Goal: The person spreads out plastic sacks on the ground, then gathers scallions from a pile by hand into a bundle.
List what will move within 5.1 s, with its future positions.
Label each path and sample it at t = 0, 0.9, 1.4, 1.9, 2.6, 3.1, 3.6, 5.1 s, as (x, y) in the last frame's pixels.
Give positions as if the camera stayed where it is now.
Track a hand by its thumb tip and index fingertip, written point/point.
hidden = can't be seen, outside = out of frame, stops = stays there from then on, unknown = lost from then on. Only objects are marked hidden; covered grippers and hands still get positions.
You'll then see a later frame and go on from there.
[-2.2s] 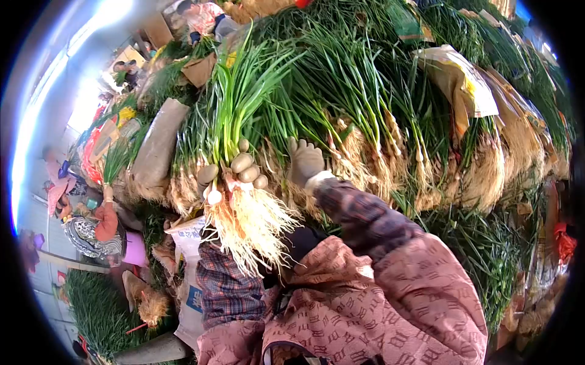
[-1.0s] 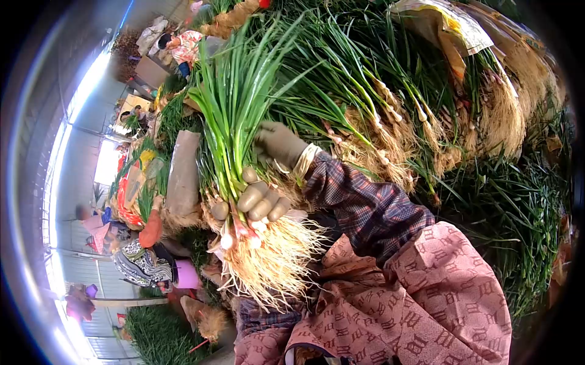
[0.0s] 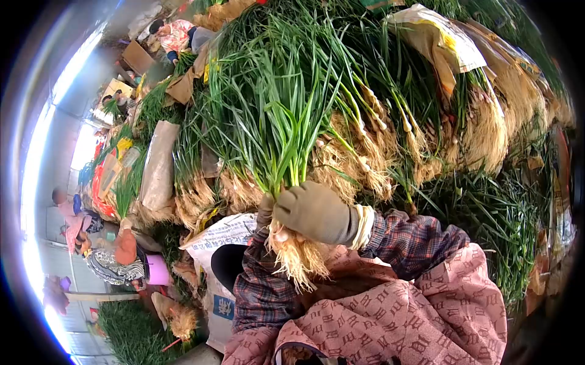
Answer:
bundle of scallions: (288, 178) (258, 188) (237, 172) (264, 184) (272, 188) (295, 184) (281, 177) (238, 185)
single scallion: (340, 139) (340, 139) (328, 134) (287, 161) (275, 165) hidden hidden hidden
left hand: (271, 198)/(303, 187) (258, 217)/(274, 194) (247, 202)/(256, 165) (267, 201)/(290, 182) (259, 214)/(281, 190) (301, 207)/(316, 199) (293, 201)/(309, 184) (246, 205)/(256, 169)
right hand: (285, 217)/(279, 207) (283, 160)/(276, 147) (343, 150)/(350, 145) (295, 159)/(294, 164) (286, 159)/(271, 164) (317, 162)/(325, 148) (377, 171)/(373, 170) (394, 155)/(396, 151)

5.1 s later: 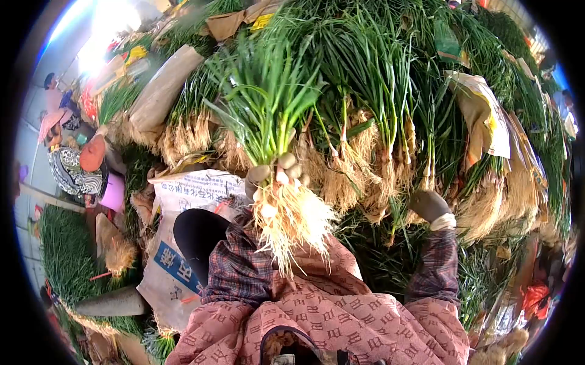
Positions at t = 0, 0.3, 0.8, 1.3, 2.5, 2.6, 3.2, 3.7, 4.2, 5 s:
bundle of scallions: (272, 151) (268, 114) (275, 127) (286, 125) (301, 122) (305, 122) (329, 115) (323, 116) (321, 131) (319, 129)
left hand: (273, 175)/(298, 143) (263, 130)/(293, 112) (280, 146)/(296, 149) (285, 146)/(309, 133) (310, 139)/(320, 142) (313, 143)/(326, 145) (328, 134)/(346, 127) (320, 141)/(342, 135) (315, 148)/(331, 148) (310, 143)/(326, 150)
right hand: (407, 190)/(409, 187) (313, 126)/(325, 129) (292, 132)/(283, 122) (359, 114)/(355, 118) (326, 121)/(329, 120) (335, 111)/(335, 114) (390, 126)/(397, 129) (387, 117)/(394, 113) (354, 132)/(355, 135) (348, 113)/(346, 119)

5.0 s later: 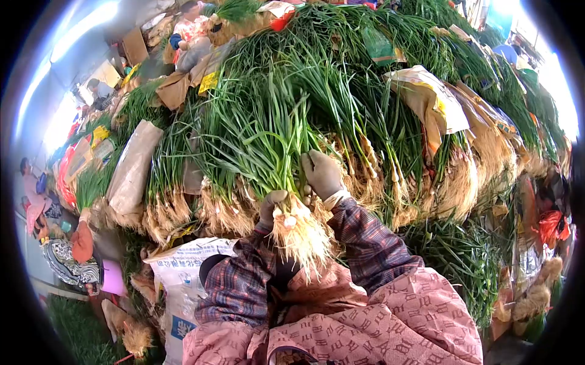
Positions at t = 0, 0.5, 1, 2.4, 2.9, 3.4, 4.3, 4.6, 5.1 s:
bundle of scallions: (283, 178) (288, 180) (264, 176) (275, 180) (277, 180) (270, 180) (285, 180) (273, 173) (245, 173)
left hand: (279, 193)/(295, 194) (295, 194)/(309, 197) (258, 187)/(274, 171) (272, 194)/(292, 181) (267, 195)/(278, 197) (261, 194)/(282, 174) (281, 190)/(304, 179) (268, 187)/(291, 172) (233, 191)/(266, 158)
right hand: (304, 155)/(304, 160) (313, 157)/(317, 150) (396, 172)/(398, 184) (315, 159)/(320, 159) (296, 168)/(299, 165) (325, 142)/(323, 142) (347, 173)/(355, 170) (332, 142)/(334, 144) (332, 193)/(333, 186)

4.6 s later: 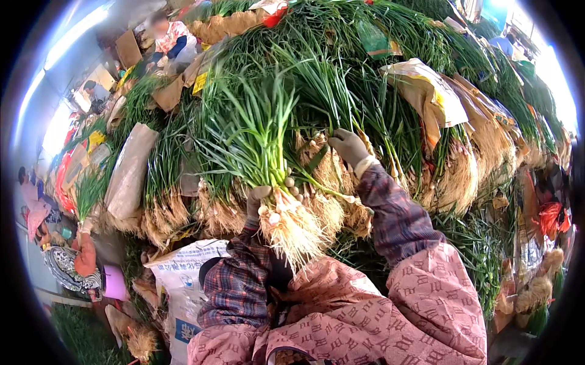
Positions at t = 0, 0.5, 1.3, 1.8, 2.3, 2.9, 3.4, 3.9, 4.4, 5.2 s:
bundle of scallions: (271, 173) (242, 175) (287, 182) (286, 180) (251, 172) (272, 172) (280, 180) (284, 182) (288, 171) (280, 180)
single scallion: (320, 186) (315, 182) (313, 168) hidden hidden hidden hidden hidden hidden hidden
left hand: (266, 188)/(289, 171) (230, 194)/(262, 159) (285, 199)/(299, 191) (289, 199)/(303, 202) (249, 196)/(270, 159) (267, 190)/(286, 191) (276, 196)/(289, 194) (280, 198)/(306, 182) (279, 192)/(304, 172) (269, 194)/(294, 181)
right hand: (330, 139)/(331, 140) (331, 191)/(332, 183) (321, 176)/(309, 179) (308, 164)/(312, 169) (392, 188)/(390, 193) (323, 130)/(318, 132) (298, 151)/(300, 149) (377, 159)/(375, 166) (361, 156)/(366, 153) (315, 155)/(320, 159)

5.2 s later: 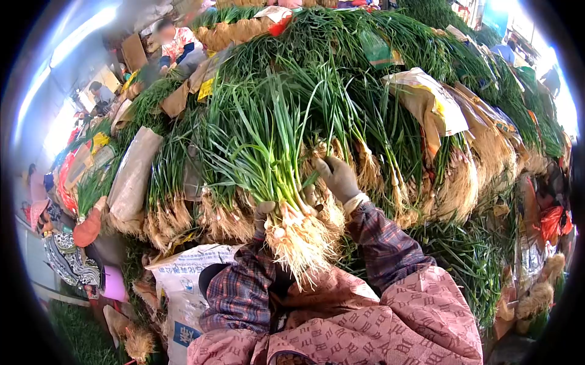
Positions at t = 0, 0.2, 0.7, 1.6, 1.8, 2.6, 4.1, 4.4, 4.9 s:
left hand: (271, 201)/(295, 188) (268, 201)/(293, 188) (268, 199)/(295, 188) (276, 204)/(301, 186) (271, 196)/(299, 181) (273, 201)/(296, 190) (272, 200)/(291, 192) (276, 206)/(292, 198) (277, 206)/(292, 199)
right hand: (316, 163)/(322, 167) (326, 158)/(337, 156) (303, 162)/(311, 162) (356, 197)/(365, 201) (343, 180)/(348, 183) (315, 161)/(312, 168) (373, 141)/(370, 152) (315, 199)/(314, 193) (310, 167)/(314, 172)

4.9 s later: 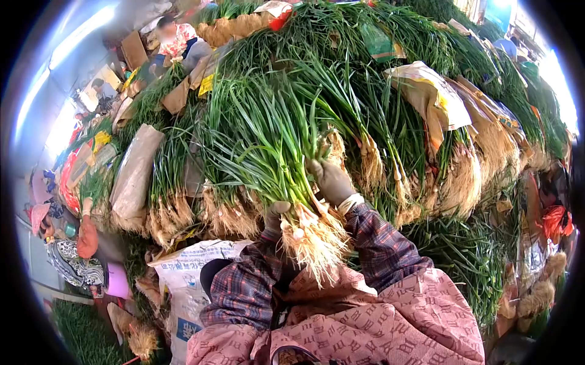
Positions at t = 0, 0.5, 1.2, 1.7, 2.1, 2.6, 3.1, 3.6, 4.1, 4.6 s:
bundle of scallions: (289, 187) (285, 181) (286, 189) (309, 181) (294, 190) (318, 170) (298, 126) (280, 164) (259, 159) (267, 168)
left hand: (280, 202)/(294, 194) (280, 204)/(298, 200) (280, 208)/(298, 210) (301, 198)/(314, 196) (289, 204)/(304, 205) (300, 158)/(323, 155) (279, 89)/(298, 82) (254, 138)/(291, 114) (230, 172)/(260, 139) (228, 177)/(246, 146)
right hand: (312, 161)/(316, 166) (312, 162)/(301, 170) (307, 159)/(302, 159) (342, 158)/(330, 157) (427, 157)/(424, 155) (390, 186)/(381, 148) (378, 188)/(371, 170) (389, 240)/(390, 219) (283, 158)/(278, 135) (315, 165)/(304, 164)

